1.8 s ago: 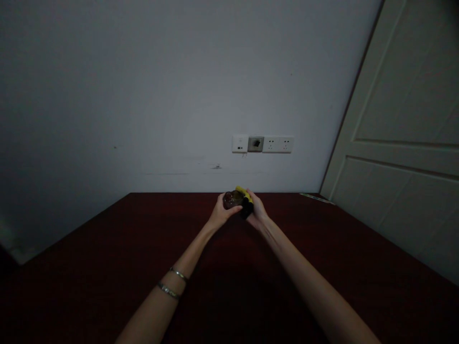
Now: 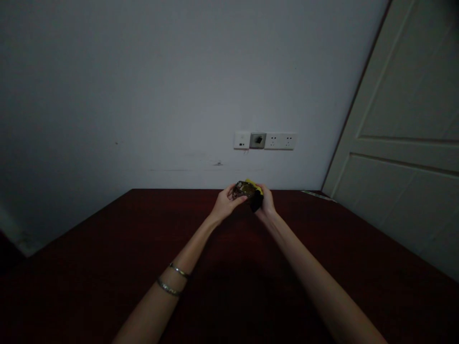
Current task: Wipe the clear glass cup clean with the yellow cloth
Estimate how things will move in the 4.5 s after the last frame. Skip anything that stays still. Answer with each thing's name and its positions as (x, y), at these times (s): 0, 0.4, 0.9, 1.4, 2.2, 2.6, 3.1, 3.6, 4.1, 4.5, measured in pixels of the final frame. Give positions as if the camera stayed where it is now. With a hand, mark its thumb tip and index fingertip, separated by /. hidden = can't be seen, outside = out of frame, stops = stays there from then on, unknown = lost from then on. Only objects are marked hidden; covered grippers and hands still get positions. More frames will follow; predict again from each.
clear glass cup: (242, 191) (237, 191) (244, 193) (241, 194) (241, 198) (238, 197) (239, 199) (237, 196) stops
yellow and black cloth: (256, 194) (249, 196) (258, 195) (253, 196) (255, 198) (250, 199) (251, 199) (249, 200) (249, 202) (248, 198)
left hand: (247, 198)/(241, 185) (243, 195)/(232, 185) (248, 202)/(246, 190) (247, 204)/(234, 189) (245, 203)/(241, 191) (245, 202)/(231, 192) (243, 201)/(239, 193) (243, 202)/(233, 189) (242, 207)/(238, 193) (243, 204)/(231, 190)
right hand: (255, 185)/(250, 183) (251, 188)/(246, 187) (256, 185)/(252, 184) (253, 188)/(249, 189) (252, 189)/(248, 190) stops

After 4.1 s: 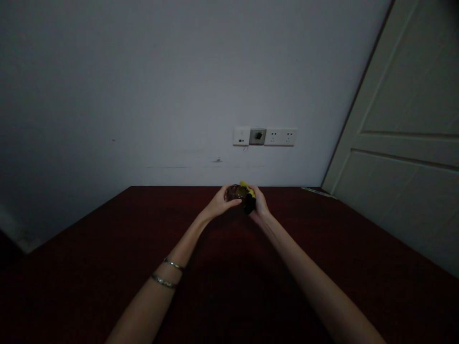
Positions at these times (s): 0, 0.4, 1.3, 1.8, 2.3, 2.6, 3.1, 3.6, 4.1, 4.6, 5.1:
clear glass cup: (235, 193) (235, 190) (233, 188) (236, 184) (237, 180) (238, 177) (237, 179) (234, 178) (238, 180) stops
yellow and black cloth: (249, 196) (248, 192) (246, 190) (247, 186) (251, 182) (250, 180) (252, 180) (248, 180) (253, 182) stops
left hand: (242, 200)/(238, 187) (243, 198)/(231, 184) (240, 197)/(232, 183) (241, 190)/(239, 180) (236, 189)/(238, 174) (241, 184)/(236, 171) (243, 186)/(242, 175) (243, 186)/(233, 172) (243, 187)/(239, 174) (244, 184)/(242, 173) (246, 189)/(234, 175)
right hand: (248, 186)/(244, 186) (249, 183)/(245, 183) (249, 180)/(246, 179) (248, 175)/(245, 177) (253, 170)/(247, 172) (255, 168)/(249, 170) (253, 170)/(249, 170) stops

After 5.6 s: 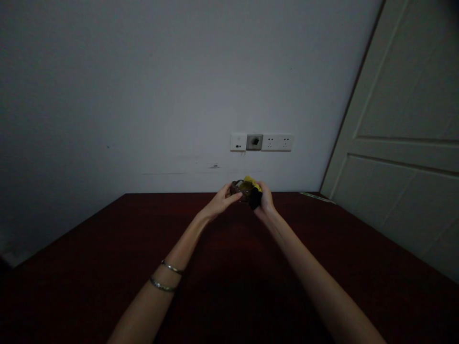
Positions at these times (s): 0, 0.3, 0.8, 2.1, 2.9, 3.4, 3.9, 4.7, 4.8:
clear glass cup: (241, 189) (237, 187) (233, 188) (235, 188) (234, 185) (230, 181) (230, 180) (234, 181) (234, 181)
yellow and black cloth: (255, 191) (249, 193) (247, 193) (252, 193) (249, 191) (251, 194) (229, 222) (233, 232) (233, 232)
left hand: (243, 195)/(243, 186) (241, 197)/(234, 182) (242, 196)/(232, 183) (240, 192)/(234, 181) (243, 196)/(232, 179) (238, 188)/(227, 176) (237, 185)/(227, 175) (239, 189)/(232, 176) (239, 190)/(234, 176)
right hand: (254, 183)/(250, 182) (252, 185)/(247, 184) (248, 184)/(245, 185) (252, 184)/(246, 184) (247, 180)/(243, 180) (249, 183)/(245, 185) (225, 225)/(219, 213) (240, 198)/(236, 180) (244, 195)/(241, 172)

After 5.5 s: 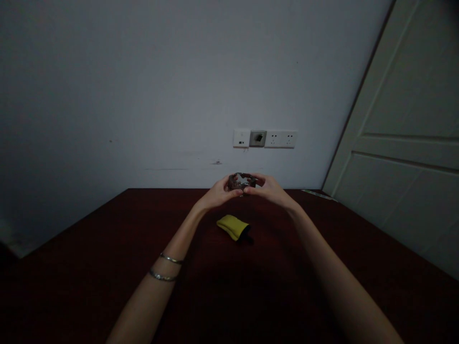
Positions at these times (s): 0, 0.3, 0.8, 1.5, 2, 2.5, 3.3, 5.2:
clear glass cup: (242, 183) (240, 185) (267, 195) (310, 225) (312, 233) (312, 236) (309, 239) (309, 239)
left hand: (243, 192)/(241, 178) (241, 198)/(243, 184) (274, 211)/(270, 191) (325, 245)/(310, 220) (327, 254)/(308, 227) (326, 258)/(306, 227) (320, 259)/(294, 219) unknown
right hand: (243, 190)/(240, 176) (241, 194)/(238, 179) (275, 207)/(269, 190) (324, 242)/(313, 217) (325, 249)/(314, 225) (323, 252)/(312, 227) (336, 234)/(324, 210) (249, 222)/(250, 216)

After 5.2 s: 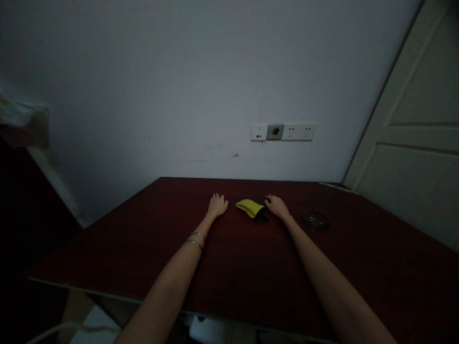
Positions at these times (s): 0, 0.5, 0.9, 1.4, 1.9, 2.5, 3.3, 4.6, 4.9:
clear glass cup: (315, 221) (315, 221) (315, 221) (320, 216) (321, 216) (282, 188) (192, 203) (188, 210) (188, 208)
right hand: (263, 201)/(264, 197) (270, 182)/(271, 176) (329, 183)/(328, 169) (335, 226)/(334, 199) (331, 227)/(331, 201) (287, 199)/(293, 175) (191, 213)/(199, 189) (187, 219)/(194, 195) (192, 220)/(198, 196)

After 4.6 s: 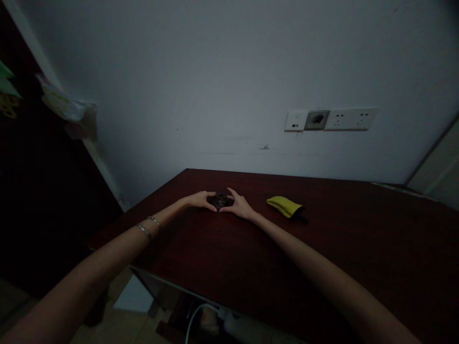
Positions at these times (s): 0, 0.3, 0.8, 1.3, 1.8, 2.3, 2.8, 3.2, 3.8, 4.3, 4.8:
clear glass cup: (219, 202) (220, 200) (220, 200) (220, 200) (220, 200) (220, 200) (220, 200) (220, 200) (220, 197) (220, 197) (240, 192)
yellow and black cloth: (285, 206) (285, 206) (285, 206) (280, 205) (248, 214) (224, 219) (222, 212) (222, 207) (221, 207) (220, 207) (239, 204)
left hand: (216, 211)/(220, 195) (213, 212)/(218, 193) (227, 189)/(227, 181) (254, 220)/(258, 217) (251, 221)/(245, 207) (209, 224)/(210, 226) (197, 216)/(198, 215) (204, 207)/(205, 202) (208, 195)/(208, 189) (208, 191)/(214, 192) (229, 185)/(235, 185)
right hand: (220, 211)/(226, 186) (225, 213)/(230, 188) (281, 208)/(274, 195) (291, 206)/(283, 200) (264, 197)/(253, 195) (244, 209)/(237, 207) (245, 207)/(237, 204) (243, 196)/(237, 195) (231, 191)/(229, 188) (222, 191)/(223, 188) (252, 185)/(245, 183)

